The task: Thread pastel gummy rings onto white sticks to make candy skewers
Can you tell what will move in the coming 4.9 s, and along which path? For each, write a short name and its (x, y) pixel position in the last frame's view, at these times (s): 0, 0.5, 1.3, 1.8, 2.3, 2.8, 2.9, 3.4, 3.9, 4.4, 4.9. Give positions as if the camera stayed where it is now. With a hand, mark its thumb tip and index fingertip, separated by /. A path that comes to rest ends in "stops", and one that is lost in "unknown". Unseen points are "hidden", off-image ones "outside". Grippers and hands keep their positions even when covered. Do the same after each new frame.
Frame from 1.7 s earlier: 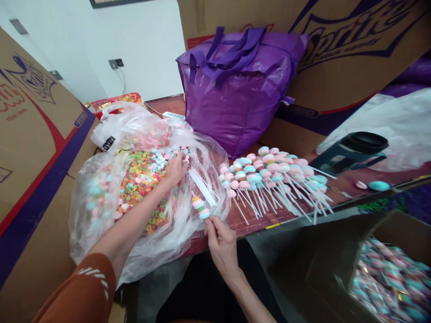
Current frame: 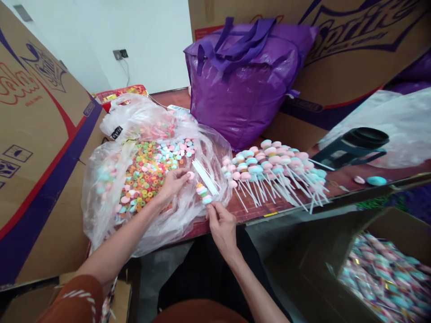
candy skewer on white stick: (205, 195) (203, 195) (204, 196) (203, 195) (265, 169) hidden hidden hidden hidden hidden hidden
pink round candy: (191, 175) (193, 178) (199, 184) (199, 185) hidden hidden hidden hidden hidden hidden hidden
white skewer stick: hidden hidden hidden hidden hidden hidden hidden (204, 174) (204, 176) (203, 182) (195, 186)
blue and pink round candy: hidden hidden hidden hidden hidden hidden hidden hidden (194, 149) (187, 167) (185, 174)
left hand: (192, 175)/(194, 175) (195, 180)/(195, 175) (198, 185)/(199, 181) (200, 186)/(199, 179) (196, 185)/(196, 179) (185, 167)/(191, 163) (184, 157)/(189, 159) (188, 154)/(190, 154) (194, 151)/(195, 151) (190, 170)/(186, 164) (188, 177)/(186, 171)
right hand: (210, 206)/(208, 216) (207, 206)/(206, 217) (208, 204)/(209, 217) (211, 204)/(208, 215) (271, 172)/(265, 171) (215, 177)/(210, 177) (214, 176)/(209, 176) (215, 177)/(212, 179) (215, 176)/(212, 176) (210, 185)/(204, 185) (206, 199)/(197, 191)

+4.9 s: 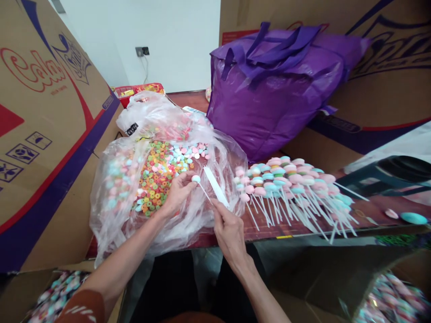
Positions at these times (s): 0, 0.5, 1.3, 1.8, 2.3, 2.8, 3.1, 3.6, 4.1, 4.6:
blue and pink round candy: (196, 179) (195, 183) (207, 192) (206, 190) (204, 195) (200, 196) (206, 202) stops
orange gummy ring: hidden hidden hidden (199, 176) (197, 181) (196, 191) (202, 197) stops
left hand: (199, 183)/(198, 177) (194, 185)/(198, 178) (194, 168)/(197, 170) (201, 177)/(201, 175) (199, 184)/(199, 180) (198, 187)/(196, 182) (201, 186)/(198, 186) (191, 164)/(195, 164) (200, 156)/(203, 156) (201, 161)/(204, 159)
right hand: (216, 209)/(207, 199) (207, 205)/(200, 198) (213, 204)/(207, 197) (213, 202)/(205, 195) (211, 208)/(203, 201) (208, 208)/(202, 204) (210, 206)/(205, 210) (212, 207)/(206, 212) stops

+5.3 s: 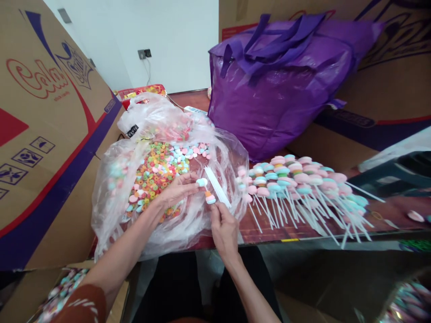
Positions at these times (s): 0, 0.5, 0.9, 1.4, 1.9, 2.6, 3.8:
pale blue round candy: (201, 182) (199, 180) (196, 179) (201, 185) (208, 190) (205, 189) (202, 191)
left hand: (201, 186)/(199, 181) (199, 181)/(196, 177) (199, 181)/(199, 176) (197, 188)/(204, 181) (202, 189)/(212, 186) (190, 176)/(194, 180) (202, 183)/(198, 180)

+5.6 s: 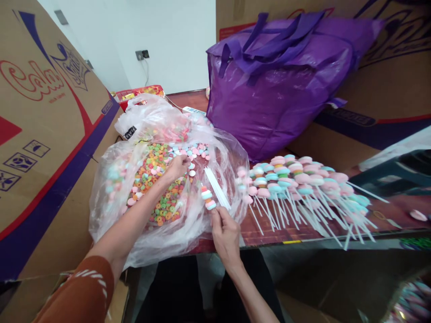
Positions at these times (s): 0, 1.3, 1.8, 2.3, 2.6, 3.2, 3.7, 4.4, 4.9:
white skewer stick: (209, 203) (209, 202) (208, 203) (206, 203) (206, 203) (207, 203) (210, 204) (315, 189) hidden
pastel blue round candy: hidden (195, 180) (194, 181) (197, 183) (195, 181) (200, 185) (207, 194) hidden hidden
left hand: (188, 165)/(190, 166) (192, 179)/(195, 180) (193, 184)/(196, 182) (200, 185)/(197, 181) (198, 182)/(197, 179) (197, 188)/(202, 183) (204, 194)/(209, 190) (213, 181)/(217, 179) (206, 179)/(211, 174)
right hand: (214, 211)/(211, 220) (213, 211)/(210, 220) (212, 211)/(210, 219) (211, 211)/(208, 220) (211, 212)/(208, 221) (211, 211)/(211, 223) (214, 210)/(210, 220) (314, 193)/(301, 193) (235, 197)/(229, 193)

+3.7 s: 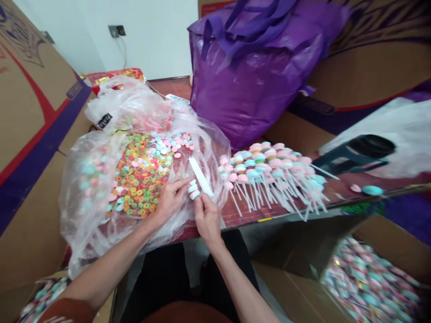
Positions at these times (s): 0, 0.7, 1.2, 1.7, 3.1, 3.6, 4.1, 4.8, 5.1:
white skewer stick: (195, 193) (286, 172) hidden hidden hidden hidden hidden hidden hidden
white skewer stick: hidden hidden hidden (197, 173) (190, 177) (182, 180) (187, 178) (184, 177) (174, 193)
pink round candy: hidden hidden hidden hidden hidden (166, 164) (157, 174) (170, 185) (160, 180)
left hand: (189, 184)/(194, 179) (198, 171)/(202, 168) (190, 169)/(195, 164) (183, 146)/(186, 144) (184, 162)/(184, 168) (165, 161)/(164, 163) (155, 172)/(154, 172) (171, 182)/(170, 185) (160, 178)/(161, 175)
right hand: (198, 198)/(195, 208) (285, 175)/(275, 177) (218, 184)/(212, 181) (206, 180)/(204, 181) (206, 180)/(202, 180) (204, 175)/(200, 173) (186, 184)/(183, 187) (181, 184)/(179, 193) (184, 200)/(176, 199)

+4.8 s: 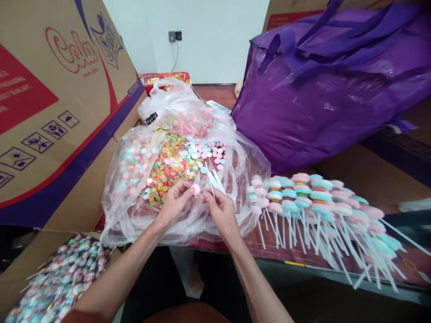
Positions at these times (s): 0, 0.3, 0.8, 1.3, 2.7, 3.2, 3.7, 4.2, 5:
white skewer stick: (211, 186) (197, 198) (194, 197) (193, 199) (207, 203) (205, 201) (207, 202) (205, 199) (215, 198)
pink round candy: (195, 189) (186, 182) (185, 182) (187, 187) (203, 196) (201, 194) (204, 194) (201, 192) (212, 191)
yellow-green gummy ring: hidden hidden hidden hidden hidden hidden hidden (194, 179) (210, 185)
left hand: (197, 188)/(194, 189) (187, 180)/(187, 177) (185, 182)/(186, 176) (189, 189)/(190, 182) (191, 177)/(191, 181) (187, 177)/(190, 177) (194, 177)/(194, 182) (196, 179)/(195, 179) (206, 169)/(207, 174)
right hand: (206, 192)/(201, 199) (205, 208)/(197, 204) (206, 212)/(196, 207) (201, 209)/(192, 203) (211, 209)/(205, 202) (210, 208)/(203, 202) (211, 208)/(205, 202) (211, 207)/(202, 200) (218, 204)/(212, 200)

